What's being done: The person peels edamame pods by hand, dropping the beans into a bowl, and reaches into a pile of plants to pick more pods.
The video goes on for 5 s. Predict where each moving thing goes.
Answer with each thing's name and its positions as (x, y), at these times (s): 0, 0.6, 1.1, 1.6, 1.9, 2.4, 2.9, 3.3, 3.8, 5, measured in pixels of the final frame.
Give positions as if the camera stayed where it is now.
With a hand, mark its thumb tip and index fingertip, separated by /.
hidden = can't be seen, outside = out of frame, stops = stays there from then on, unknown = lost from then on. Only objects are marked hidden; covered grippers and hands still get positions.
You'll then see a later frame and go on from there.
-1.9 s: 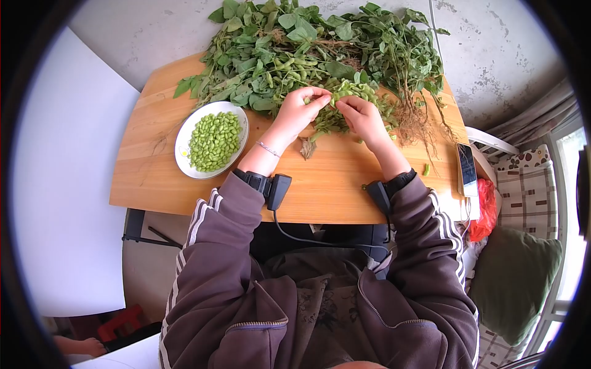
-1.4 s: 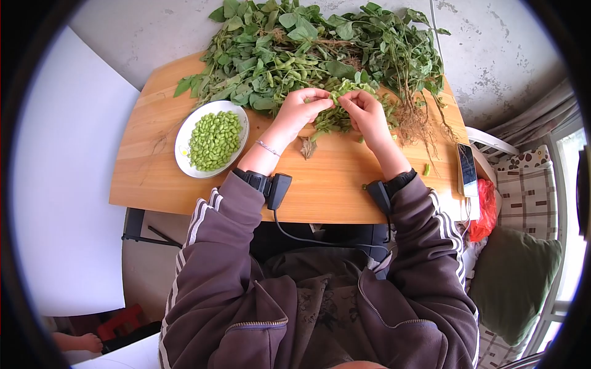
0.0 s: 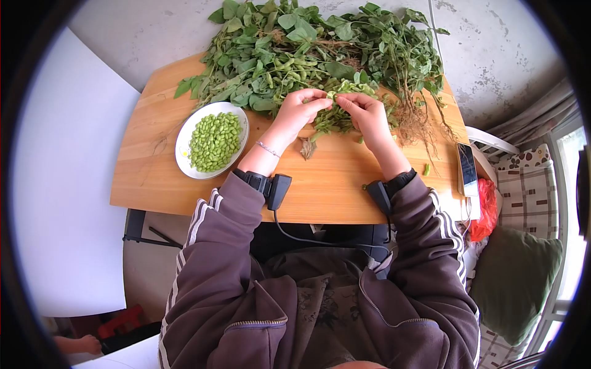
green edamame pod: hidden hidden (323, 113) (328, 104) (333, 100) (336, 100) (330, 106) (330, 107) (329, 110) (334, 98)
left hand: (328, 101)/(330, 98) (313, 86)/(324, 86) (324, 86)/(345, 94) (320, 84)/(335, 100) (328, 98)/(330, 96) (333, 97)/(327, 109) (331, 98)/(321, 114) (331, 99)/(324, 112) (331, 104)/(326, 118) (338, 109)/(335, 105)
right hand: (341, 100)/(339, 100) (357, 89)/(351, 97) (324, 118)/(329, 115) (337, 104)/(336, 99) (339, 104)/(344, 102) (335, 109)/(339, 107) (332, 114)/(337, 111) (333, 113)/(334, 111) (333, 115)/(333, 121) (338, 102)/(340, 99)

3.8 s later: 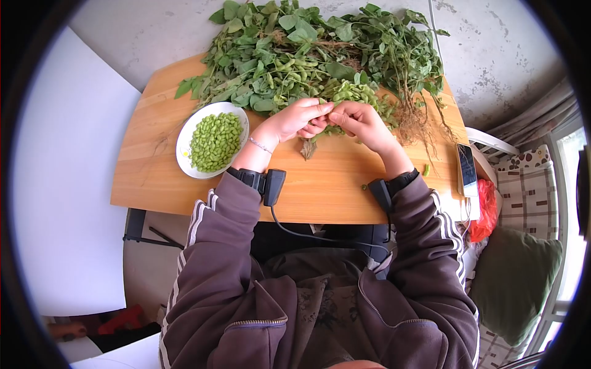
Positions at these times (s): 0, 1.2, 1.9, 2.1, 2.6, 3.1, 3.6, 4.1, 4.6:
green edamame pod: (329, 111) (334, 98) (337, 102) (336, 99) (333, 101) (332, 105) (335, 100) stops
left hand: (331, 104)/(326, 119) (338, 110)/(335, 106) (335, 102)/(334, 100) (332, 98)/(333, 96) (329, 109)/(328, 106) (332, 113)/(323, 116) (331, 106)/(330, 100) stops
right hand: (333, 115)/(333, 122) (338, 102)/(340, 99) (337, 107)/(340, 105) (339, 102)/(340, 103) (338, 101)/(344, 111) (335, 103)/(341, 116) (340, 98)/(340, 114) stops

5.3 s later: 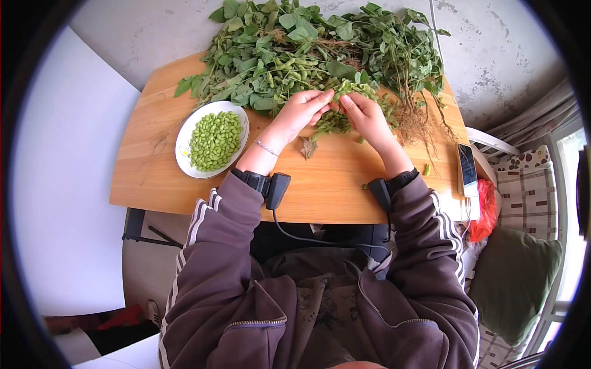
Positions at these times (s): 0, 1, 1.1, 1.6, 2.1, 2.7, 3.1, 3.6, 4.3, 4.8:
left hand: (330, 93)/(334, 108) (327, 92)/(326, 89) (331, 97)/(329, 92) (335, 103)/(335, 97) (336, 107)/(336, 100) (338, 108)/(338, 105) (334, 101)/(338, 107) (329, 96)/(331, 98) stops
right hand: (341, 99)/(342, 110) (344, 97)/(341, 102) (343, 98)/(342, 100) (344, 98)/(343, 102) (345, 102)/(347, 106) (345, 105)/(351, 109) (345, 106)/(351, 109) (344, 103)/(345, 97) (338, 102)/(340, 99) (345, 97)/(340, 100)

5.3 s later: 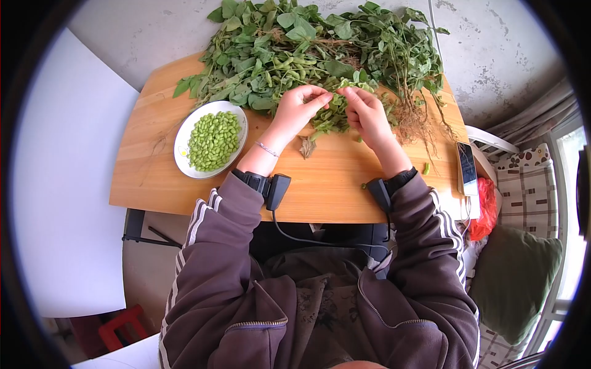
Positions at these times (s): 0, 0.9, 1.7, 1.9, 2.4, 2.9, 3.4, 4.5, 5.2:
green edamame pod: hidden hidden (336, 119) (337, 120) (340, 98) (334, 95) (334, 96) (333, 97) (338, 104)
left hand: (329, 97)/(330, 98) (324, 92)/(322, 88) (332, 124)/(330, 119) (331, 124)/(332, 118) (335, 103)/(336, 94) (328, 94)/(328, 93) (329, 94)/(327, 94) (332, 95)/(330, 94) (338, 110)/(332, 103)
right hand: (346, 91)/(340, 95) (364, 89)/(358, 99) (342, 124)/(345, 118) (344, 126)/(346, 120) (347, 97)/(346, 102) (342, 101)/(342, 97) (340, 101)/(339, 103) (337, 102)/(336, 106) (339, 99)/(342, 110)

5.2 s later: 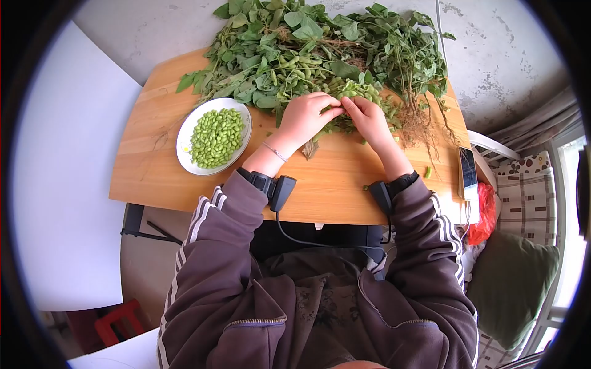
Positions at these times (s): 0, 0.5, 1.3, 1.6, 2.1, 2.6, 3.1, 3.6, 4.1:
left hand: (342, 111)/(337, 104) (341, 112)/(337, 107) (343, 109)/(342, 109) (340, 106)/(332, 98) (341, 107)/(335, 98) (338, 103)/(334, 93) (336, 93)/(336, 87) (336, 96)/(338, 91) (338, 101)/(340, 95)
right hand: (345, 100)/(347, 111) (343, 100)/(348, 112) (351, 95)/(348, 112) (354, 95)/(349, 101) (351, 97)/(349, 100) (347, 99)/(345, 98) (345, 101)/(345, 99) (346, 106)/(348, 102) (342, 110)/(347, 105)

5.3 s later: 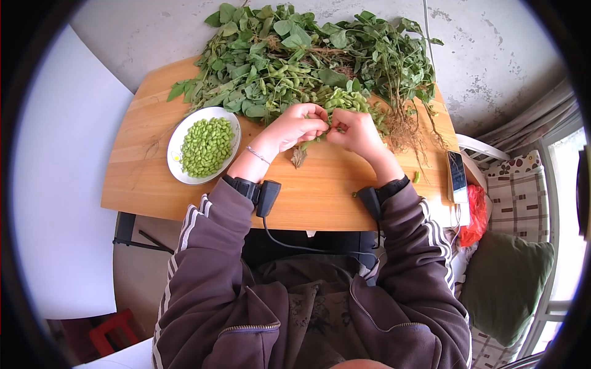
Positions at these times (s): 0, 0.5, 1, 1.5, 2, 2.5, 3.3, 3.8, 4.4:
green edamame pod: (329, 126) (335, 110) (327, 105) (329, 104) (325, 105) (334, 110) (333, 112) (323, 111) (328, 117)
left hand: (326, 125)/(328, 118) (328, 114)/(327, 107) (326, 110)/(321, 103) (325, 108)/(325, 105) (321, 106)/(324, 101) (328, 114)/(328, 109) (328, 119)/(328, 116) (320, 113)/(317, 113) (326, 120)/(322, 119)
right hand: (332, 132)/(338, 127) (341, 109)/(347, 107) (332, 109)/(333, 111) (334, 108)/(333, 107) (330, 114)/(334, 107) (338, 102)/(335, 117) (336, 105)/(338, 118) (327, 115)/(329, 113) (330, 119)/(333, 117)

